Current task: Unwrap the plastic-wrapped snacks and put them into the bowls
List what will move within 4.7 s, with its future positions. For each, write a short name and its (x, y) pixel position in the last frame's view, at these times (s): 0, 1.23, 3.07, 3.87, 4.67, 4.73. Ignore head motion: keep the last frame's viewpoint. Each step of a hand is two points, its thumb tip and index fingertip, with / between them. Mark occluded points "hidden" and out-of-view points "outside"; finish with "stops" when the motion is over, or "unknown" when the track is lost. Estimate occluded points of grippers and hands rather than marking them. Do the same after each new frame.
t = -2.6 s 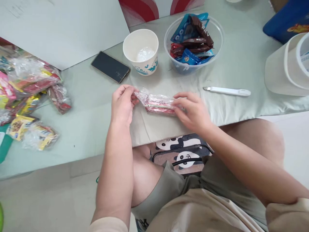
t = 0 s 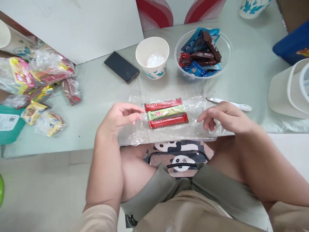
red and green snack bars: (166, 113) (167, 125) (208, 39) (210, 42) stops
clear plastic wrap sheet: (167, 119) (172, 114) (175, 117) (173, 115) (182, 110) (183, 107)
left hand: (143, 117)/(145, 116) (143, 94)/(148, 95) (143, 93)/(149, 95) (140, 85)/(145, 88) (154, 102)/(148, 93) (151, 96)/(143, 92)
right hand: (204, 111)/(199, 124) (173, 123)/(171, 118) (207, 35)/(209, 37) (197, 97)/(217, 76) (222, 83)/(229, 87) (224, 82)/(231, 86)

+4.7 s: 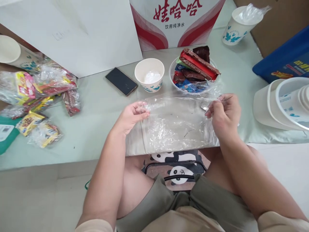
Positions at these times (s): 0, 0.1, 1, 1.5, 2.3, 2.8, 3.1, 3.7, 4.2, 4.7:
clear plastic wrap sheet: (178, 122) (178, 120) (174, 118) (173, 118) (169, 117) (167, 122) (175, 129) (181, 117) (175, 122) (172, 137)
left hand: (151, 114)/(145, 106) (148, 109)/(141, 105) (145, 112)/(143, 106) (136, 110)/(132, 110) (138, 100)/(136, 94) (148, 110)/(144, 100) (154, 117)/(152, 108) (168, 111)/(166, 105) (175, 122)/(174, 116) unknown
right hand: (212, 99)/(218, 102) (213, 98)/(220, 102) (197, 111)/(195, 112) (206, 114)/(210, 120) (206, 129)/(191, 132) (192, 143)/(199, 148) (196, 118)/(195, 111) (186, 112)/(187, 117) (182, 117)/(181, 114) (183, 131)/(181, 134)

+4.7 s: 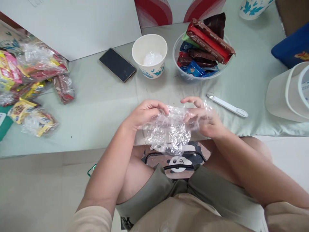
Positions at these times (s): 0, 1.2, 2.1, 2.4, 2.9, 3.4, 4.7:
clear plastic wrap sheet: (173, 128) (182, 114) (181, 104) (155, 89) (153, 58) (181, 33) hidden
clear plastic bowl of snacks: (201, 56) (201, 56) (201, 56) (201, 56) (201, 56) (201, 56) outside
white paper cup with blue leaves: (150, 56) (150, 56) (150, 56) (150, 56) (150, 56) (175, 31) outside
right hand: (186, 121)/(183, 124) (200, 104)/(193, 112) (184, 107)/(186, 97) (187, 108)/(187, 98) (195, 94)/(194, 83) (214, 68)/(211, 70) outside

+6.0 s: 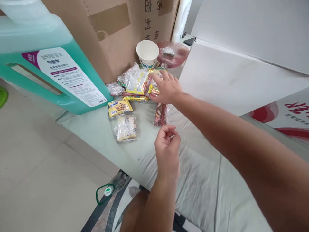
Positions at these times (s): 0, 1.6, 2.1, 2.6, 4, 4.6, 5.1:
pink bowl with gold rim: (173, 54) (173, 52) (175, 45) hidden (269, 179) stops
white paper cup with blue leaves: (147, 54) (147, 54) (147, 54) (147, 54) (147, 54) (148, 55) (162, 54)
plastic-wrapped green and white snacks: (168, 52) (168, 49) (169, 43) hidden (271, 177) stops
plastic-wrapped red and yellow snacks: (157, 84) (162, 100) (162, 100) (162, 100) (162, 100) (157, 96) (162, 95)
left hand: (179, 135)/(174, 129) (177, 64)/(175, 60) (173, 53)/(178, 54) unknown

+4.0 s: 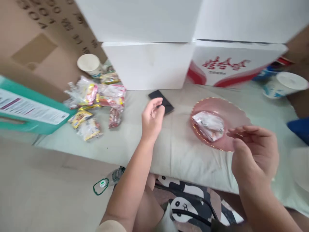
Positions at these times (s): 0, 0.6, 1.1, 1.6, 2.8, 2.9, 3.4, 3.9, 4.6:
pink bowl with gold rim: (221, 124) (221, 124) (221, 124) (221, 124) (194, 106) (195, 108) (193, 103) stops
white paper cup with blue leaves: (91, 66) (92, 65) (95, 62) (245, 133) (253, 125) stops
plastic-wrapped green and white snacks: (209, 126) (209, 126) (209, 126) (209, 126) (209, 126) (209, 126) (181, 104) (207, 145) (192, 148)
left hand: (162, 106)/(164, 102) (103, 81)/(105, 77) (93, 74)/(99, 69) (238, 153)/(259, 166) (197, 131)/(197, 133) (193, 132)/(197, 134) (184, 124)/(187, 125) (172, 115)/(171, 110) (196, 149)/(203, 139)
right hand: (229, 136)/(237, 129) (104, 105)/(100, 93) (122, 114)/(118, 103) (237, 152)/(244, 148) (255, 142)/(274, 129) (243, 140)/(252, 126) (183, 118)/(181, 98) (204, 156)/(208, 133) (246, 157)/(248, 154)

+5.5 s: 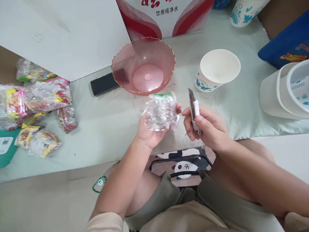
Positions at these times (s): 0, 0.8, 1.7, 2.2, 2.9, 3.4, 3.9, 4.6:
plastic-wrapped green and white snacks: (160, 111) (153, 103) (171, 117) (167, 107) (162, 112) (163, 115) (164, 117) (160, 119)
white utility knife: (194, 113) (176, 124) (216, 107) (216, 107) (216, 107) (216, 107) (216, 107) hidden
left hand: (158, 100)/(176, 103) (160, 106)/(155, 94) (178, 115)/(174, 110) (161, 103)/(162, 107) (148, 104)/(144, 111) (128, 93)/(127, 104) (159, 115)/(150, 98) (122, 104)/(126, 112)
right hand: (194, 114)/(183, 117) (172, 129)/(173, 136) (184, 110)/(191, 112) (180, 116)/(180, 100) (178, 112)/(181, 114) (202, 88)/(204, 89) (182, 114)/(178, 119) (193, 101)/(197, 100)

